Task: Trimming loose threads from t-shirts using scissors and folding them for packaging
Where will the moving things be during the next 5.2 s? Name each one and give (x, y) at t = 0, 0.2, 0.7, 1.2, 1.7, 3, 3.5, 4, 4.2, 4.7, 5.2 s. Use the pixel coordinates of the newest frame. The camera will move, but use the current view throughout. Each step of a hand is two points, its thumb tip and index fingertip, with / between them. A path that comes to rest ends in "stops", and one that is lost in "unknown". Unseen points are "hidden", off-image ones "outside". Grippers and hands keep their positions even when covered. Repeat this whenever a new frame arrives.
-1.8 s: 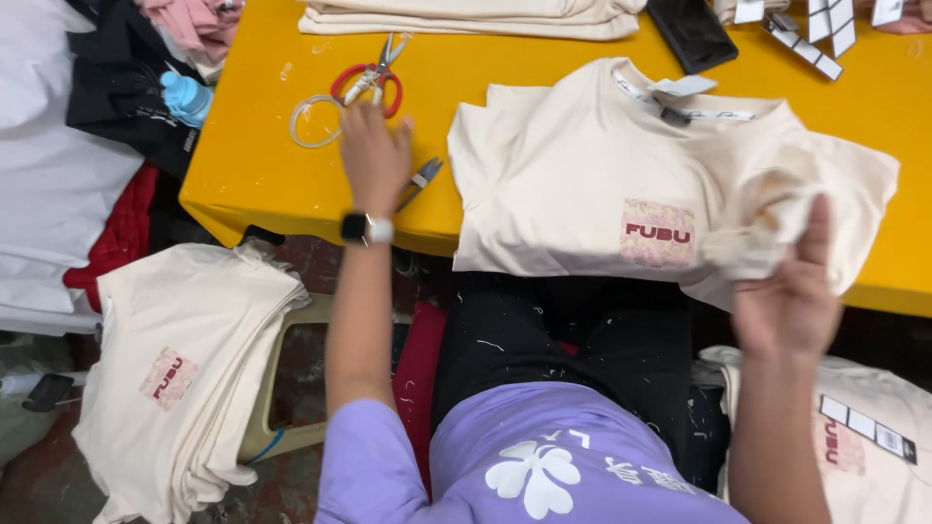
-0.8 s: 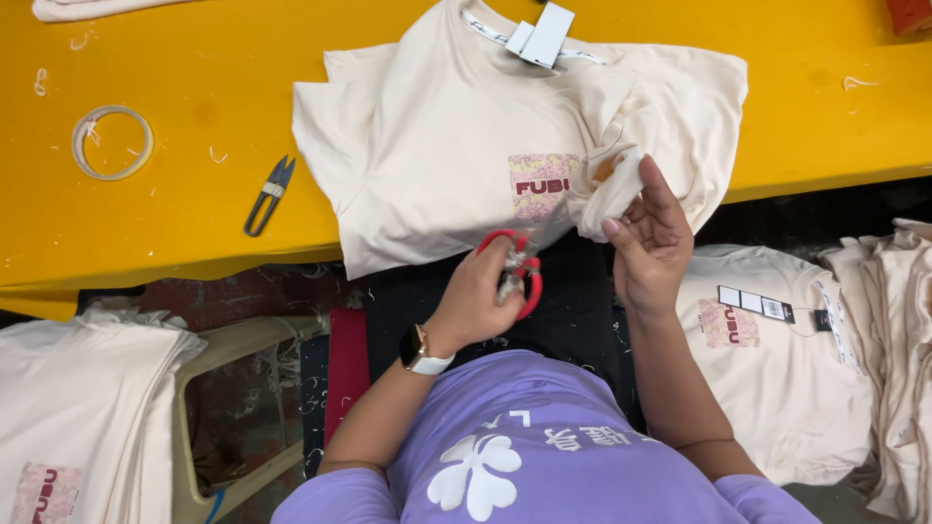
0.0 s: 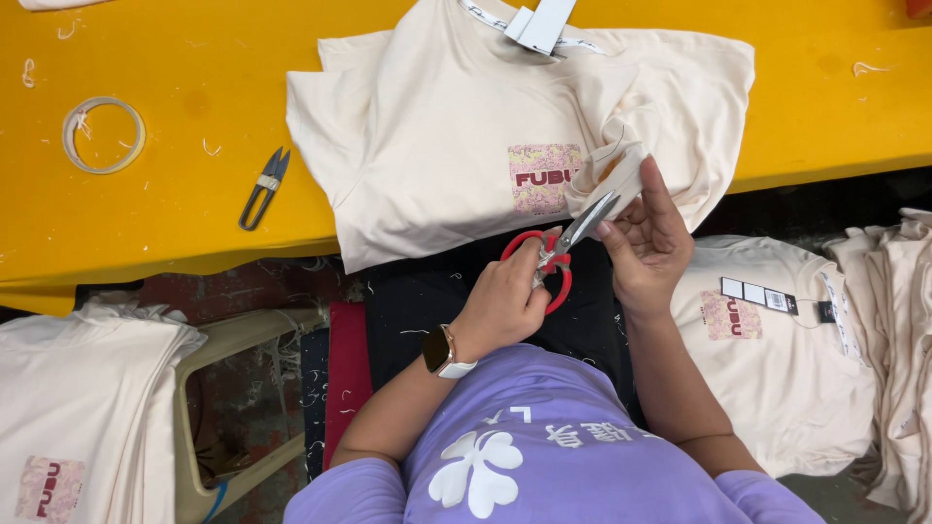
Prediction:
cream FUBU t-shirt: (513, 128) (513, 128) (515, 128) (514, 128) (514, 128) hidden (534, 119) (550, 112) (528, 109) (552, 127) (572, 125)
red-handled scissors: (556, 252) (557, 251) (559, 252) (564, 250) (564, 245) (173, 148) (178, 156) stops
left hand: (541, 288)/(550, 249) (543, 290)/(550, 247) (540, 290)/(550, 253) (547, 287)/(557, 250) (551, 283)/(559, 243) (216, 103)/(217, 100) (238, 61)/(208, 65) (321, 59)/(292, 21) (207, 16)/outside (420, 24)/(423, 20) (476, 56)/(489, 69)
right hand: (596, 222)/(653, 165) (594, 222)/(650, 166) (619, 214)/(648, 177) (604, 217)/(648, 167) (595, 226)/(644, 170) unknown

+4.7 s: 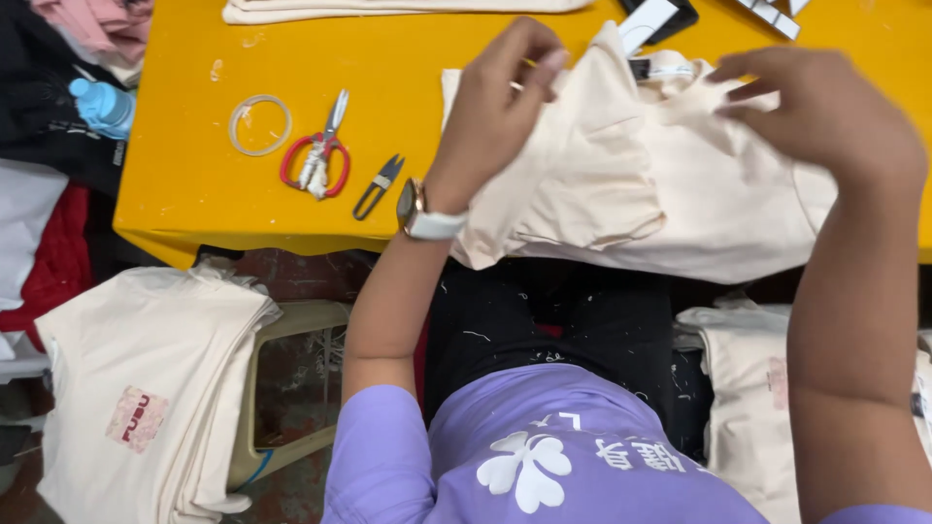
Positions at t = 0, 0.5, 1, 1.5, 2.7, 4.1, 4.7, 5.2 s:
cream FUBU t-shirt: (655, 167) (665, 169) (659, 165) (638, 158) (640, 162) stops
small black thread snips: (379, 186) (379, 186) (379, 186) (379, 186) (376, 167) (515, 220) (505, 224) (393, 177)
left hand: (564, 68)/(564, 64) (583, 98)/(591, 111) (532, 216)/(527, 212) (481, 227)/(489, 226) (376, 180)/(362, 173) (509, 228)/(503, 222) (507, 233)/(495, 225) (404, 187)/(391, 176)
right hand: (716, 113)/(705, 93) (618, 199)/(622, 222) (613, 168)/(618, 168) (521, 228)/(516, 223) (529, 229)/(525, 223) (532, 210)/(532, 213) (530, 218)/(528, 222) (656, 260)/(637, 282)

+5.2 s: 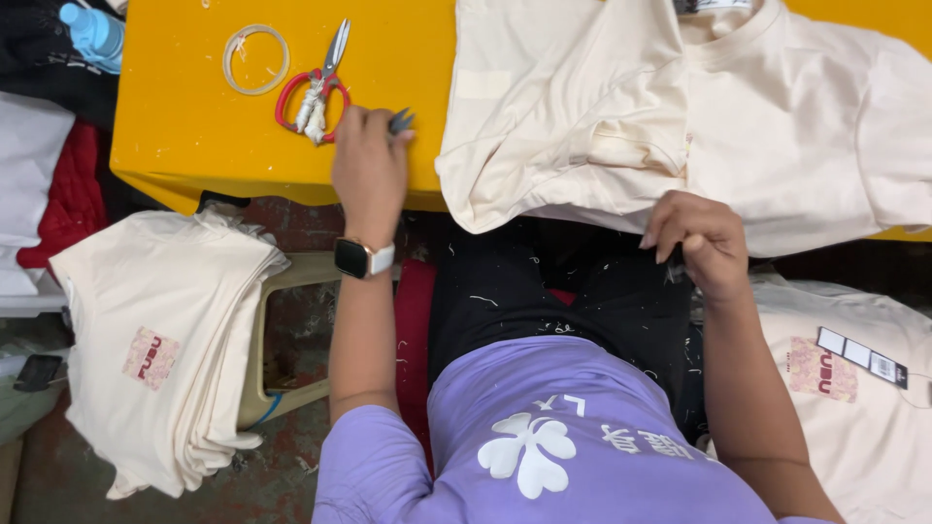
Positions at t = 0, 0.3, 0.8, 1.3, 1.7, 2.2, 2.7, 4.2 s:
cream FUBU t-shirt: (684, 116) (696, 116) (691, 125) (696, 120) (696, 117) (693, 120) (690, 144) (697, 130)
small black thread snips: (398, 122) (372, 136) stops
left hand: (411, 136)/(398, 122) (567, 151)/(552, 123) (528, 234)/(522, 229) (502, 195)/(513, 150) (494, 194)/(511, 150) (521, 213)/(517, 158) (554, 247)/(569, 218) (535, 162)/(558, 152)
right hand: (684, 228)/(660, 251) (656, 170)/(686, 136) (668, 211)/(685, 213) (755, 213)/(735, 188) (767, 218)/(737, 179) (767, 226)/(733, 200) (821, 220)/(763, 267) (695, 162)/(731, 144)

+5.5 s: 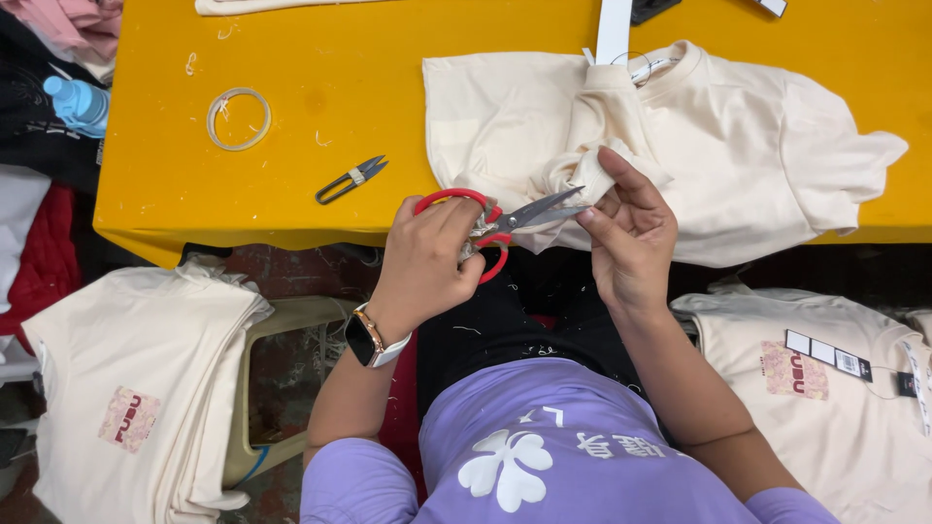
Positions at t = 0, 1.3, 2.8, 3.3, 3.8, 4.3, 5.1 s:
cream FUBU t-shirt: (655, 153) (659, 156) (656, 152) (652, 149) (649, 149) (632, 147) (646, 148)
red-handled scissors: (488, 230) (532, 191) (487, 245) (504, 243) (518, 245) (490, 255) (510, 290)
left hand: (469, 251)/(486, 211) (537, 217)/(530, 192) (480, 258)/(480, 243) (539, 253)/(517, 244) (551, 261)/(534, 245) (522, 264)/(492, 236) (520, 318)/(512, 291)
right hand: (577, 211)/(607, 157) (553, 220)/(589, 165) (556, 224)/(614, 160) (575, 222)/(598, 180) (586, 206)/(605, 155) (570, 212)/(593, 176) (570, 231)/(593, 183)

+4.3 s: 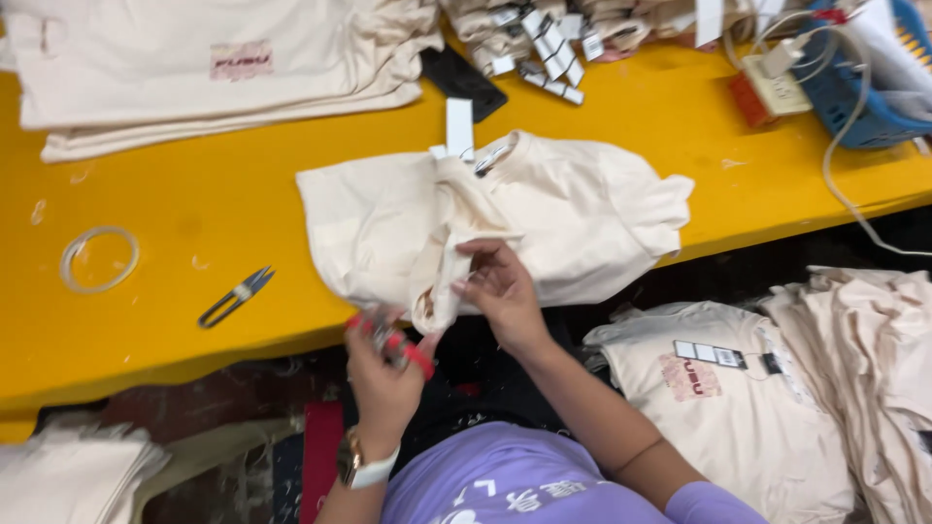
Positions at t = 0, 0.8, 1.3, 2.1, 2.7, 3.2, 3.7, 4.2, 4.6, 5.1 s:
red-handled scissors: (390, 341) (420, 370) (424, 363) (433, 352) (443, 349) (448, 350) (449, 354) (453, 350) (418, 334) (443, 349)
left hand: (426, 341)/(391, 322) (435, 394)/(421, 369) (423, 393)/(417, 365) (430, 386)/(427, 355) (439, 384)/(436, 352) (448, 385)/(443, 352) (445, 391)/(444, 360) (449, 386)/(452, 362) (438, 353)/(428, 317) (444, 380)/(434, 352)
right hand: (456, 285)/(468, 250) (461, 301)/(471, 255) (459, 307)/(469, 263) (462, 315)/(477, 257) (471, 313)/(484, 263) (475, 311)/(487, 264) (484, 303)/(492, 268) (475, 312)/(487, 260) (466, 319)/(485, 250) (481, 308)/(493, 261)

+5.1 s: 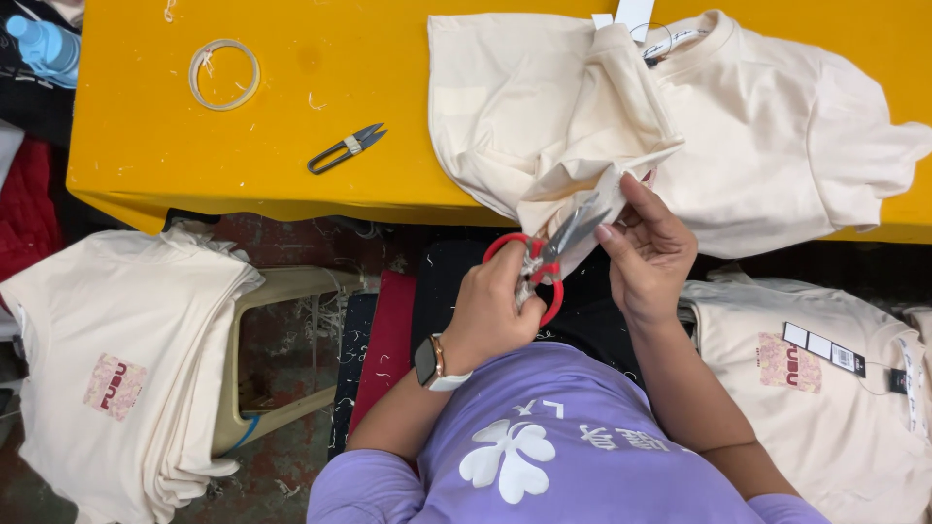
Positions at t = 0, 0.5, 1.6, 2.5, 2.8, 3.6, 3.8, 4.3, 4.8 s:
red-handled scissors: (542, 262) (547, 263) (516, 244) (563, 244) (542, 259) (535, 254) (539, 257) (554, 258) (559, 259)
left hand: (533, 294)/(532, 263) (532, 299)/(539, 268) (548, 264)/(533, 242) (597, 264)/(577, 241) (573, 275)/(556, 257) (557, 268)/(546, 251) (550, 286)/(539, 258) (543, 286)/(543, 263) (544, 290)/(549, 267)
right hand: (596, 229)/(631, 179) (592, 231)/(632, 178) (722, 198)/(768, 107) (666, 222)/(701, 144) (679, 209)/(713, 134) (622, 207)/(646, 160) (618, 216)/(650, 166) (609, 224)/(656, 168) (617, 219)/(656, 175)

